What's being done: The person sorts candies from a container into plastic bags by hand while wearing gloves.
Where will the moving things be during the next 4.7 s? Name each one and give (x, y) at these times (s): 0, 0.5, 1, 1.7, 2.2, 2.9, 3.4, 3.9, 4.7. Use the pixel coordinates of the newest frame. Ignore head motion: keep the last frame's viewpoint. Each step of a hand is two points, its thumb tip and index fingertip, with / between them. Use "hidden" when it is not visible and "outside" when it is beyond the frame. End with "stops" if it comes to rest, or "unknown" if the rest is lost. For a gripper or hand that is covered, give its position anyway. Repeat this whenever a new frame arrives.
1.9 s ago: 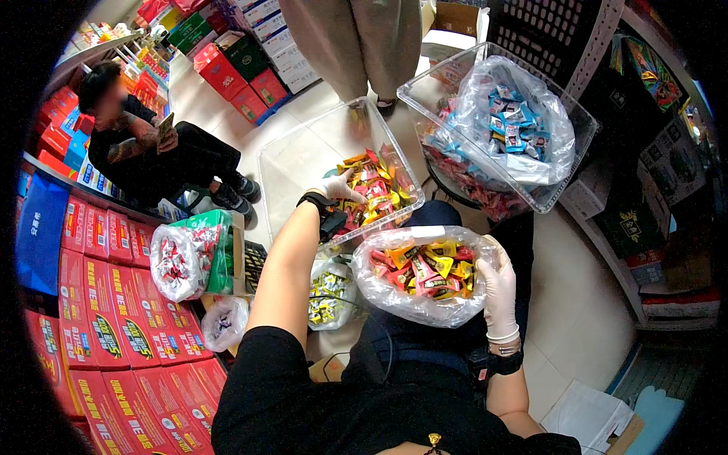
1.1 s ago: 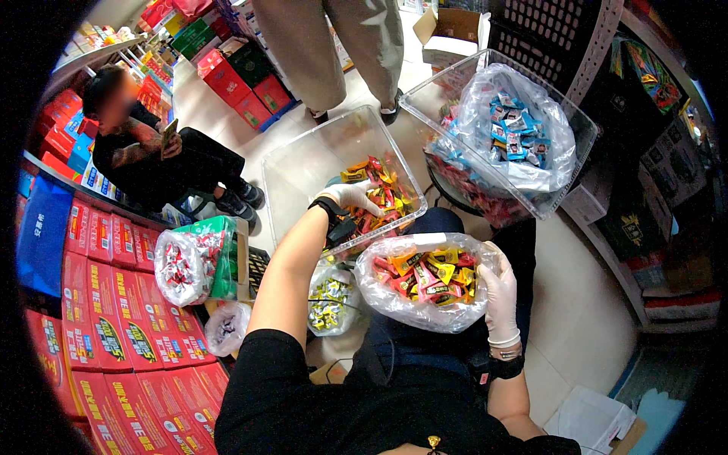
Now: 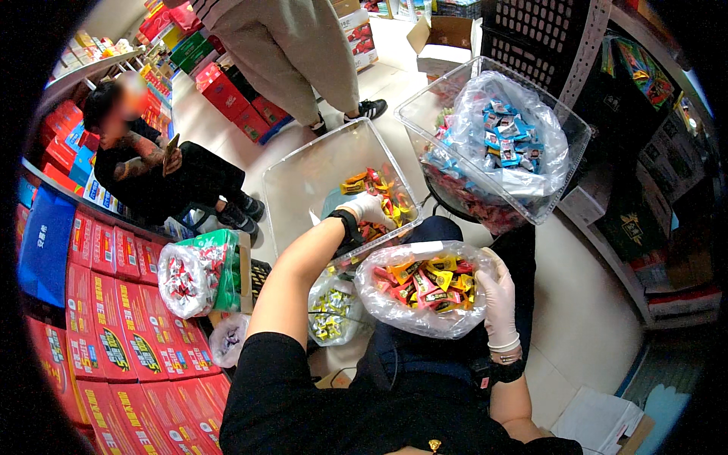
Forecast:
handful of red and yellow candies: (387, 213) (369, 210) (333, 176) (453, 277) hidden hidden hidden hidden hidden
left hand: (394, 228)/(379, 201) (381, 213)/(378, 199) (347, 174)/(347, 167) (440, 305)/(467, 281) (445, 308)/(467, 273) (446, 314)/(471, 278) (353, 174)/(348, 171) (353, 204)/(335, 202) (393, 233)/(373, 204)
right hand: (478, 272)/(483, 250) (479, 273)/(483, 252) (481, 264)/(480, 247) (484, 260)/(477, 246) (482, 263)/(478, 247) (488, 262)/(481, 249) (488, 263)/(482, 249) unknown

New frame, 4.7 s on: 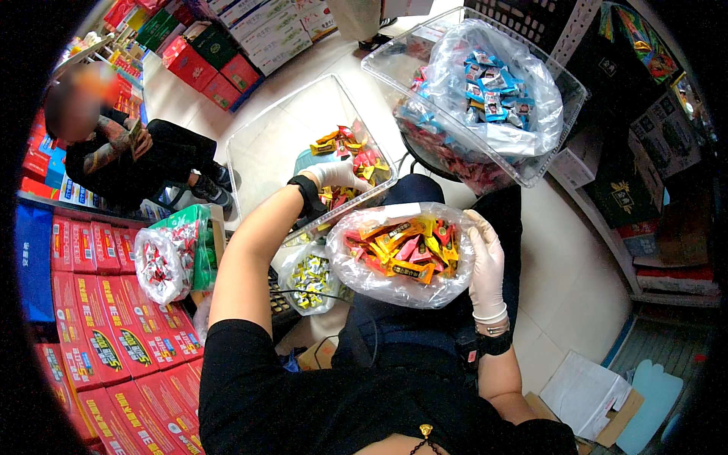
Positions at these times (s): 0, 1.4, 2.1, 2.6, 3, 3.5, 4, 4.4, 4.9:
handful of red and yellow candies: (353, 182) (328, 139) (431, 253) hidden hidden hidden hidden hidden hidden
handful of red and yellow candies: hidden hidden hidden hidden (353, 139) (357, 156) (346, 153) (349, 155) (355, 153)
left hand: (368, 194)/(347, 165) (327, 136)/(328, 130) (422, 269)/(444, 240) (373, 181)/(385, 163) (356, 157)/(350, 123) (365, 170)/(357, 142) (358, 170)/(346, 132) (357, 169)/(350, 142) (356, 161)/(355, 149)

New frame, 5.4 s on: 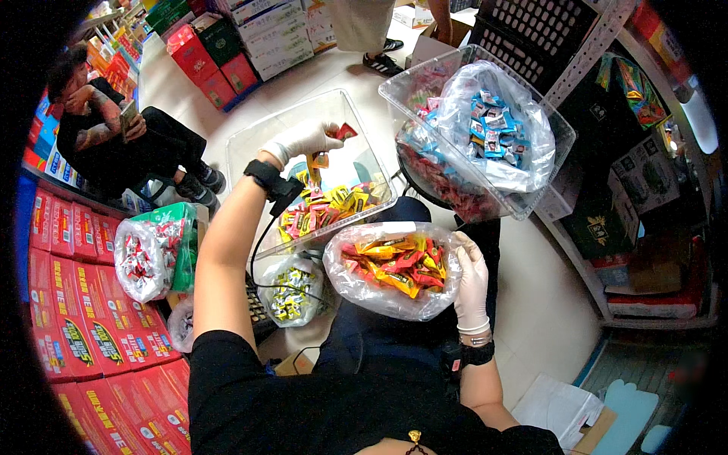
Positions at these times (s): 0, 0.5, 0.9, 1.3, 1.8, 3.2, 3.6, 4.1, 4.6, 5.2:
handful of red and yellow candies: (332, 140) (428, 263) hidden hidden hidden hidden hidden hidden hidden hidden
handful of red and yellow candies: hidden hidden hidden hidden hidden hidden hidden hidden (334, 204) (330, 189)
left hand: (340, 146)/(336, 133) (423, 274)/(425, 253) (418, 279)/(433, 252) (422, 295)/(445, 265) (419, 291)/(444, 265) (389, 326)/(393, 303) (384, 303)/(403, 279) (318, 196)/(307, 159) (338, 223)/(347, 189) (333, 194)/(338, 182)

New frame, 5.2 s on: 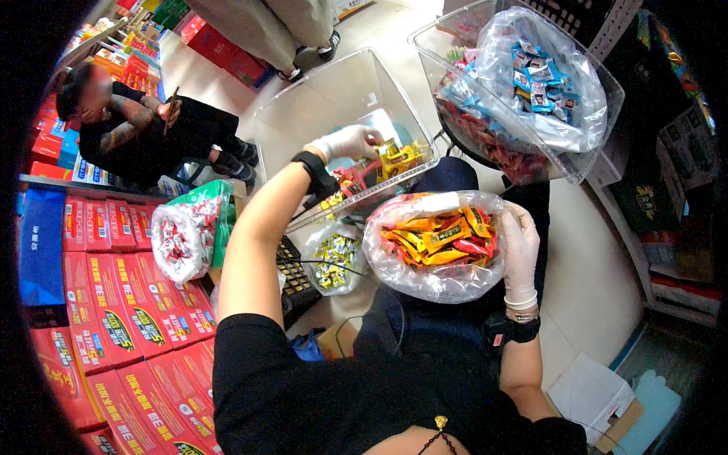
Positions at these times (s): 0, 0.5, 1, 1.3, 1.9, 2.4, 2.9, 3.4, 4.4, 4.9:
clear plastic bag of red and yellow candies: (436, 246) (432, 243) (440, 247) (441, 243) (436, 243) (437, 245) (436, 243) (437, 238) (451, 243) (442, 236)
handful of red and yellow candies: (371, 152) (360, 117) (472, 234) hidden hidden hidden hidden hidden hidden hidden
handful of red and yellow candies: hidden hidden hidden hidden hidden (387, 174) (402, 169) (379, 133) (470, 222) hidden
left hand: (374, 157)/(379, 144) (373, 121)/(380, 104) (450, 263)/(485, 251) (447, 260)/(469, 254) (382, 168)/(390, 113) (399, 180)/(406, 151) (404, 188)/(406, 175) (386, 136)/(387, 130) (451, 259)/(489, 229) (456, 271)/(476, 255)

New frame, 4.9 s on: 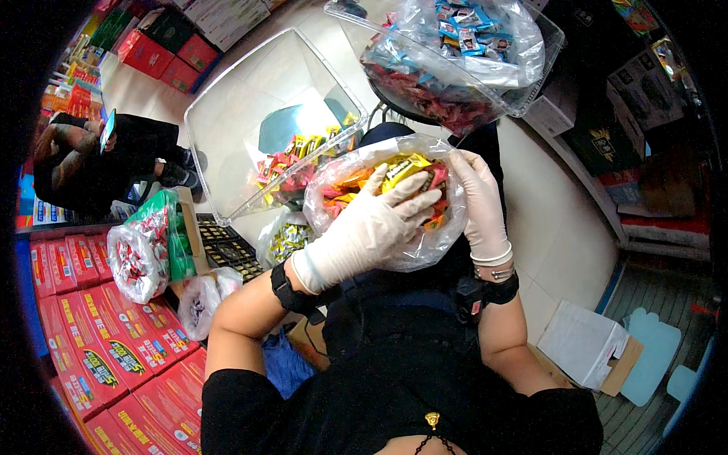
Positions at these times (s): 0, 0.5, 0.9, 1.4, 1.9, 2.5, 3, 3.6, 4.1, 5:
clear plastic bag of red and yellow candies: (387, 200) (386, 203) (388, 210) (393, 210) (393, 201) (400, 209) (392, 210) (396, 212) hidden hidden
handful of red and yellow candies: hidden hidden hidden hidden hidden hidden hidden hidden (322, 147) (303, 111)
left hand: (408, 235)/(427, 214) (378, 262)/(388, 229) (381, 273)/(387, 259) (409, 274)/(412, 261) (439, 287)/(430, 273) (342, 191)/(338, 181) (307, 179)/(299, 157) (292, 140)/(274, 139) (335, 146)/(317, 132) (310, 118)/(311, 107)
right hand: (455, 155)/(450, 153) (452, 158)/(450, 154) (457, 156)/(454, 152) (470, 162)/(453, 155) (474, 166)/(459, 145) (448, 182)/(455, 150) stops

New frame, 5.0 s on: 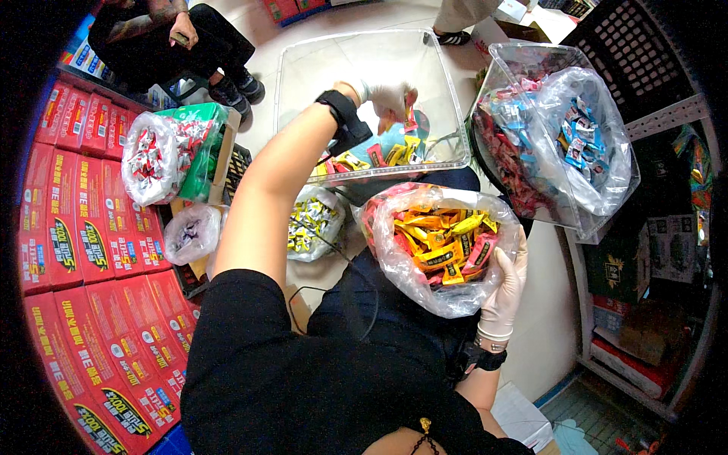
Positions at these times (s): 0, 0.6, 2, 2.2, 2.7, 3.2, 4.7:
handful of red and yellow candies: (398, 111) (412, 89) hidden hidden hidden hidden hidden
left hand: (401, 122)/(406, 112) (424, 104)/(421, 92) (396, 140)/(405, 137) (354, 83)/(362, 60) (281, 227)/(275, 214) (266, 138)/(270, 113) (409, 168)/(412, 158)

